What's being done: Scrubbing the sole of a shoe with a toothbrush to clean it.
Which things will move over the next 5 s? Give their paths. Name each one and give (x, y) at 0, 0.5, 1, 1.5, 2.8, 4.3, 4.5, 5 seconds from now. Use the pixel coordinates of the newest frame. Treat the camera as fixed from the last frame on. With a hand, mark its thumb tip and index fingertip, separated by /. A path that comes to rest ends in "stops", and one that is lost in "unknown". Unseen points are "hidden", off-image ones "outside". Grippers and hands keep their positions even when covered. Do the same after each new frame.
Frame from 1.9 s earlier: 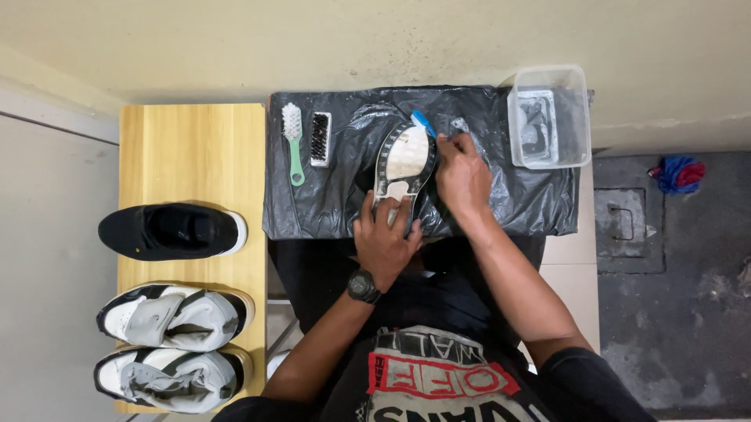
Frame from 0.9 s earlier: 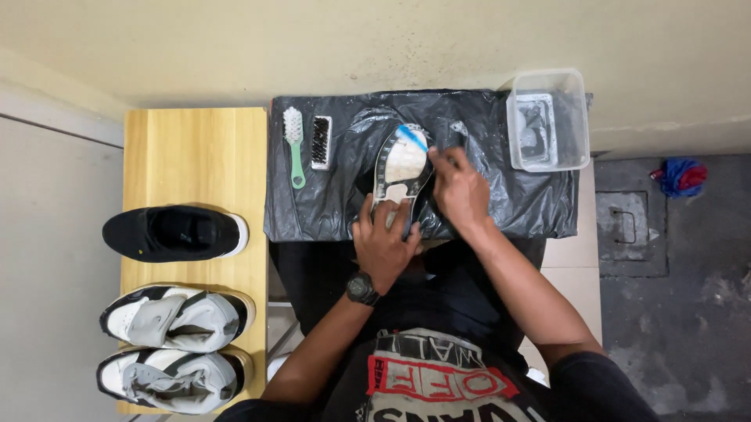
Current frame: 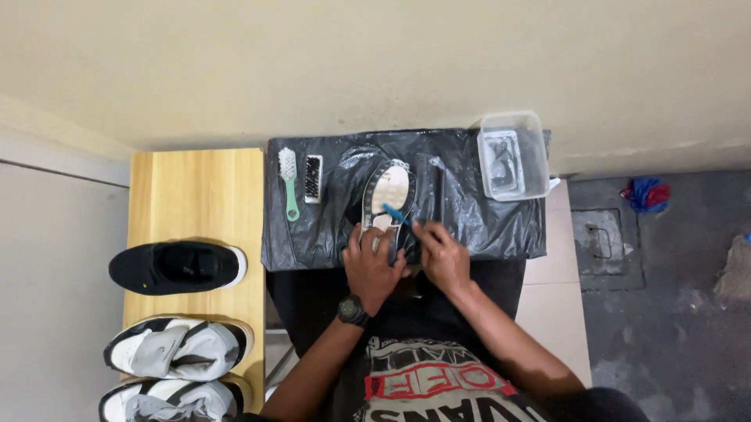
blue toothbrush: (405, 220) (422, 182) (419, 175) (419, 231) (407, 239) (397, 243) (398, 230) (417, 177)
left hand: (402, 249)/(392, 228) (400, 249)/(392, 232) (401, 250)/(393, 231) (401, 249)/(393, 231) (402, 247)/(378, 220) (403, 248)/(366, 218) stops
right hand: (427, 240)/(415, 226) (437, 199)/(426, 188) (432, 193)/(423, 184) (437, 249)/(427, 238) (428, 256)/(417, 247) (417, 254)/(407, 251) (419, 242)/(409, 238) (432, 196)/(422, 184)

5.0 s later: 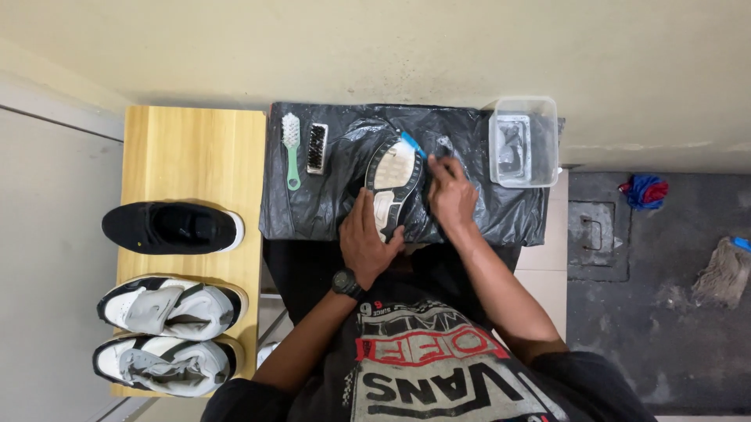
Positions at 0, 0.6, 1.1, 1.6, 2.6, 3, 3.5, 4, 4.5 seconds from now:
blue toothbrush: (422, 154) (393, 209) (409, 172) (408, 162) (422, 149) (410, 188) (422, 177) (432, 157) (415, 208)
left hand: (402, 224)/(369, 192) (402, 225)/(363, 192) (401, 226)/(378, 194) (401, 225)/(385, 197) (400, 224)/(390, 199) (401, 223)/(389, 199) (402, 224)/(389, 203) (401, 223)/(388, 202) (403, 224)/(383, 199)
right hand: (436, 174)/(427, 161) (416, 221)/(406, 216) (423, 188)/(413, 178) (422, 180)/(411, 170) (435, 168)/(426, 156) (431, 207)/(417, 196) (442, 194)/(431, 186) (446, 176)/(436, 164) (434, 228)/(423, 216)

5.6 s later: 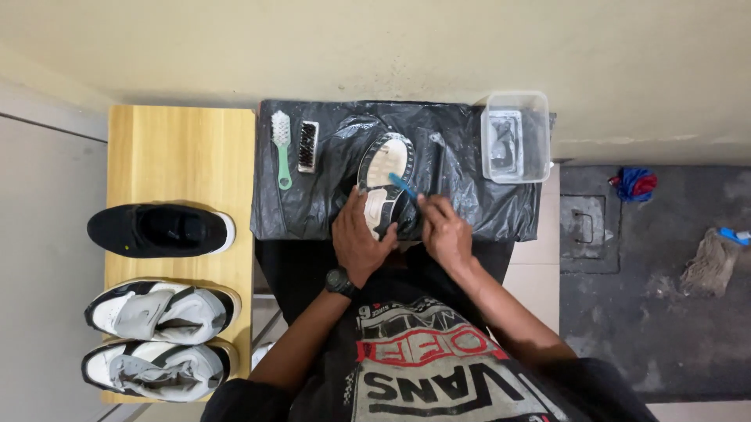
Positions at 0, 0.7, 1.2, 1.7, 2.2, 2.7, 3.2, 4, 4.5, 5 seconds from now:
blue toothbrush: (412, 193) (421, 153) (408, 171) (395, 193) (415, 144) (386, 191) (401, 162) (376, 192) (392, 164) (422, 147)
left hand: (395, 223)/(364, 193) (396, 223)/(364, 193) (395, 223)/(364, 193) (396, 224)/(363, 193) (395, 223)/(362, 193) (395, 223)/(355, 191) (395, 224)/(357, 192) (395, 225)/(346, 193) (394, 225)/(347, 193) (397, 225)/(353, 191)
right hand: (427, 215)/(417, 201) (435, 171)/(426, 161) (422, 187)/(410, 178) (422, 207)/(407, 202) (426, 164)/(417, 156) (414, 201)/(401, 199) (416, 178)/(404, 170) (400, 197)/(389, 198) (407, 179)/(397, 175) (431, 166)/(424, 158)

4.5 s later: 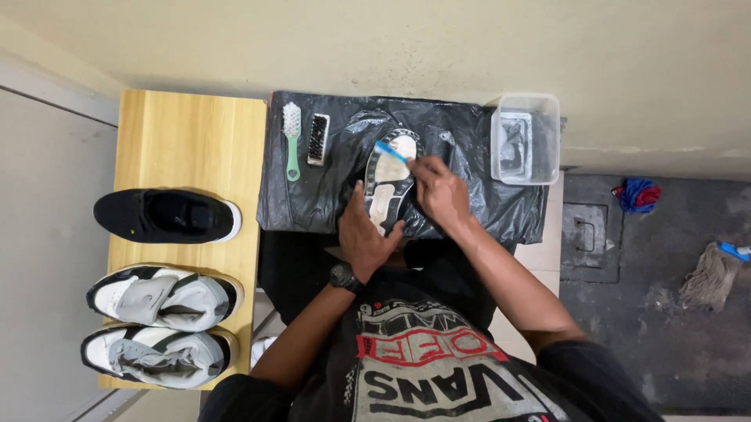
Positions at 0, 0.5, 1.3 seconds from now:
blue toothbrush: (401, 158) (431, 143) (403, 214)
right hand: (415, 175)/(405, 170) (440, 163)/(432, 154) (426, 226)/(414, 220)

